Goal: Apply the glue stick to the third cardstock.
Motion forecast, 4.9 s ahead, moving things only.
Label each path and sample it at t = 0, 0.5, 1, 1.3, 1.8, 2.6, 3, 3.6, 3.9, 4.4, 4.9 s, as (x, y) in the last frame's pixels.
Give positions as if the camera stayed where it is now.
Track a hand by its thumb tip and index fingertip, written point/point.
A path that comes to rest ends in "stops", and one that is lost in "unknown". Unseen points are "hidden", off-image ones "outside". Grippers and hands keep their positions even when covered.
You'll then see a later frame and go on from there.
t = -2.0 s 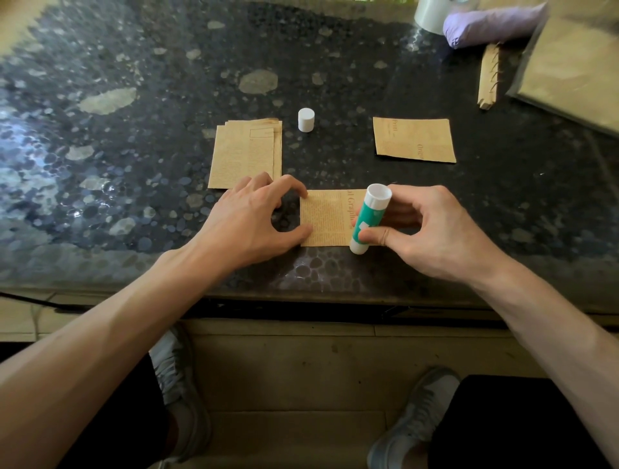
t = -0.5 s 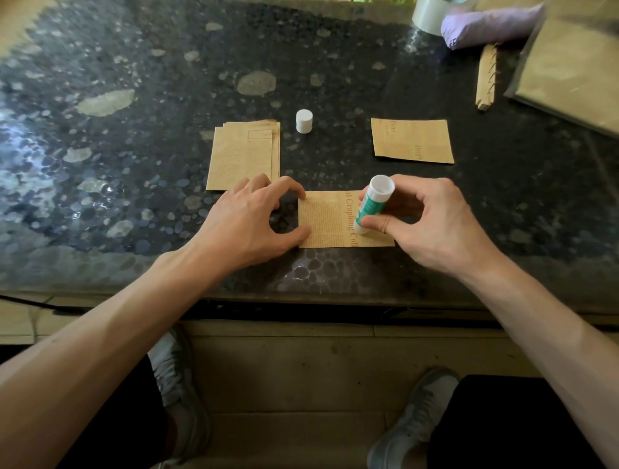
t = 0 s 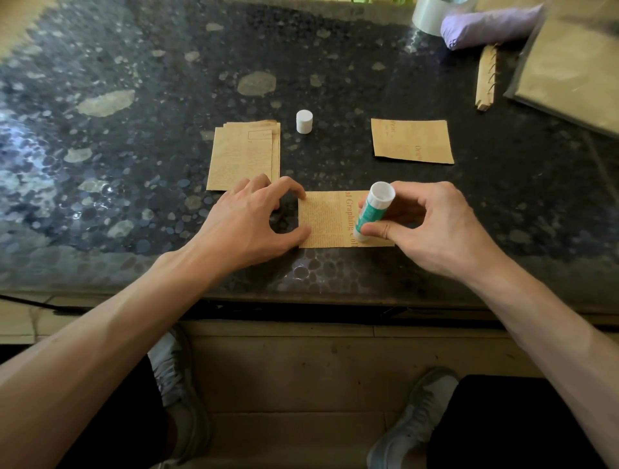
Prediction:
green and white glue stick: (372, 211) (374, 220) (378, 195) (381, 197) (379, 205) (383, 219) (397, 196) (391, 201) (390, 208) (395, 219) (408, 192)
right hand: (364, 229)/(363, 201) (366, 235)/(361, 211) (366, 208)/(372, 186) (367, 205)/(373, 186) (371, 220)/(373, 199) (376, 234)/(375, 216) (388, 207)/(389, 186) (377, 212)/(389, 197) (381, 224)/(381, 204) (387, 234)/(385, 214) (397, 202)/(400, 182)

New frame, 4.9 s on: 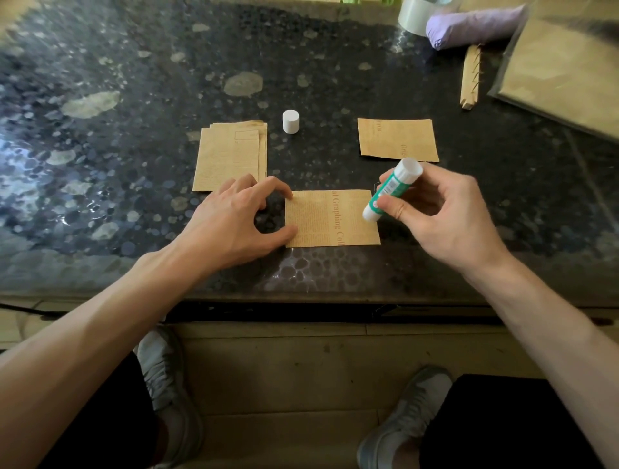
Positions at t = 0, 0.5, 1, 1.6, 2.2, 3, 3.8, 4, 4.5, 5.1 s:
green and white glue stick: (392, 190) (356, 197) (355, 203) (354, 213) (372, 200) (382, 197) (386, 210) (388, 214) (409, 189) (327, 187)
right hand: (381, 200)/(384, 181) (347, 208)/(349, 189) (345, 216)/(350, 197) (345, 228)/(344, 205) (367, 204)/(368, 191) (371, 207)/(381, 192) (375, 223)/(377, 202) (377, 228)/(379, 207) (399, 200)/(398, 187) (318, 200)/(323, 176)

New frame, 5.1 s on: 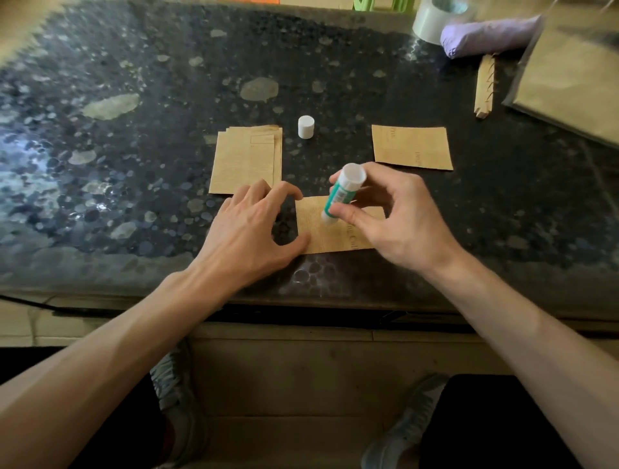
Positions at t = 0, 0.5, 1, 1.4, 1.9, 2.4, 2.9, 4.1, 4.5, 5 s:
green and white glue stick: (342, 192) (314, 191) (308, 184) (305, 176) (332, 157) (330, 201) (314, 214) (380, 169) (375, 171) (384, 172)
brown cardstock with red lettering: (342, 223) (338, 223) (333, 226) (330, 226) (338, 221) stops
left hand: (311, 235)/(299, 195) (309, 234)/(295, 193) (310, 233)/(294, 193) (310, 232)/(293, 191) (309, 231)/(291, 187) (302, 218)/(300, 196) (305, 226)/(300, 194) stops
right hand: (334, 205)/(338, 181) (309, 204)/(308, 180) (297, 198)/(307, 174) (300, 191)/(301, 166) (321, 169)/(332, 149) (321, 214)/(322, 188) (299, 234)/(316, 203) (369, 180)/(379, 160) (355, 180)/(386, 165) (371, 184)/(388, 160)

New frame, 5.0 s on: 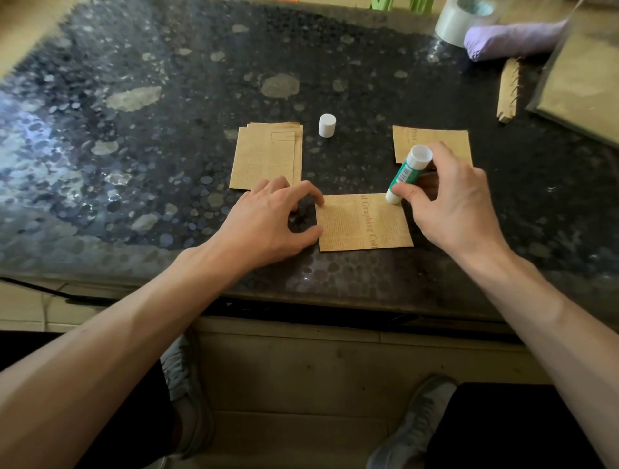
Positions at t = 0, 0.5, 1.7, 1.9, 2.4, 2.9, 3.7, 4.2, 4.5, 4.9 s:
green and white glue stick: (407, 174) (410, 203) (430, 169) (405, 156) (396, 156) (371, 190) (387, 151) (349, 120) stops
brown cardstock with red lettering: (363, 221) (364, 220) (374, 217) (378, 212) (370, 207) (365, 212) (367, 211) (380, 212) stops
left hand: (325, 227)/(323, 197) (324, 228)/(323, 197) (322, 221)/(326, 200) (329, 213)/(330, 199) (321, 213)/(319, 196) (323, 223)/(321, 200) (321, 213)/(320, 201) (314, 187)/(297, 188) (276, 172)/(291, 171) (286, 188)/(277, 162)
right hand: (394, 186)/(413, 163) (395, 216)/(405, 194) (425, 173)/(432, 159) (399, 157)/(404, 147) (388, 168)/(396, 143) (358, 203)/(369, 181) (380, 162)/(390, 142) (340, 136)/(354, 117) (337, 140)/(360, 116) (388, 174)/(404, 145)

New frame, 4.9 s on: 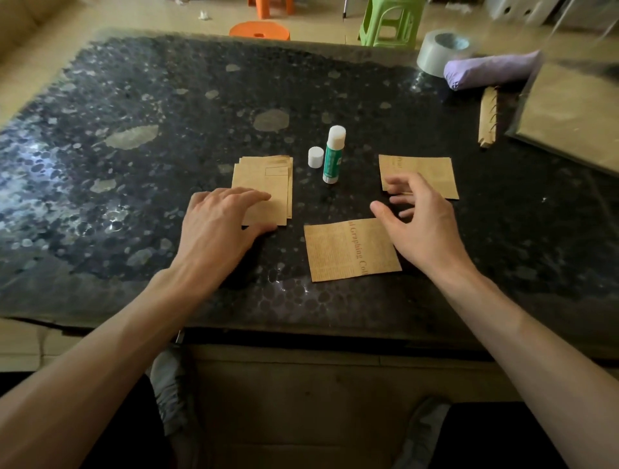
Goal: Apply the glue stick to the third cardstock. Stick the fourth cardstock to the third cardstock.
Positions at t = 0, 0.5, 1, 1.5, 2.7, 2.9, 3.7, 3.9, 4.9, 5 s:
brown cardstock with striped edge: (259, 194) (298, 194) (354, 222) (358, 240) (354, 245) (355, 245) (352, 248) stops
left hand: (277, 219)/(268, 194) (285, 171)/(292, 176) (306, 205)/(306, 210) (285, 210)/(291, 204) (313, 249)/(313, 223) (317, 255)/(316, 225) (318, 256)/(318, 230) (317, 257)/(318, 234) (333, 277)/(315, 230) (331, 276)/(315, 229)
right hand: (374, 203)/(389, 175) (367, 205)/(382, 172) (388, 206)/(391, 197) (384, 221)/(387, 212) (377, 223)/(383, 216) (378, 223)/(382, 216) (373, 228)/(384, 223) (375, 230)/(392, 221) (348, 252)/(349, 211) (369, 240)/(373, 202)

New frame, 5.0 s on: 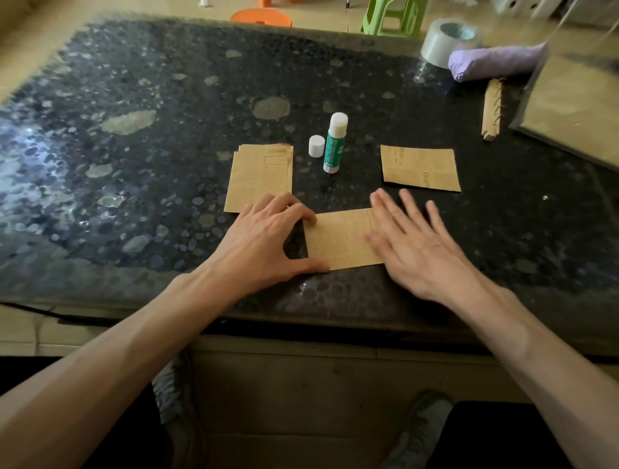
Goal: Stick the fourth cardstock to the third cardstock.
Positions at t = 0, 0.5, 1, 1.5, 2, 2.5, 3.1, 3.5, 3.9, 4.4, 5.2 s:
left hand: (330, 265)/(315, 218) (335, 263)/(325, 180) (335, 264)/(331, 188) (331, 259)/(325, 180) (331, 221)/(331, 214) (335, 211)/(339, 213) (329, 205)/(338, 206) (319, 197)/(328, 196) (318, 198)/(324, 198) (333, 214)/(333, 218) (319, 205)/(323, 207)
right hand: (369, 230)/(374, 192) (374, 216)/(379, 182) (359, 262)/(356, 199) (358, 244)/(355, 211) (357, 218)/(364, 190) (345, 208)/(354, 201) (360, 202)/(363, 206) (375, 197)/(376, 197) (380, 201)/(381, 196) (345, 215)/(358, 211) (365, 210)/(368, 206)

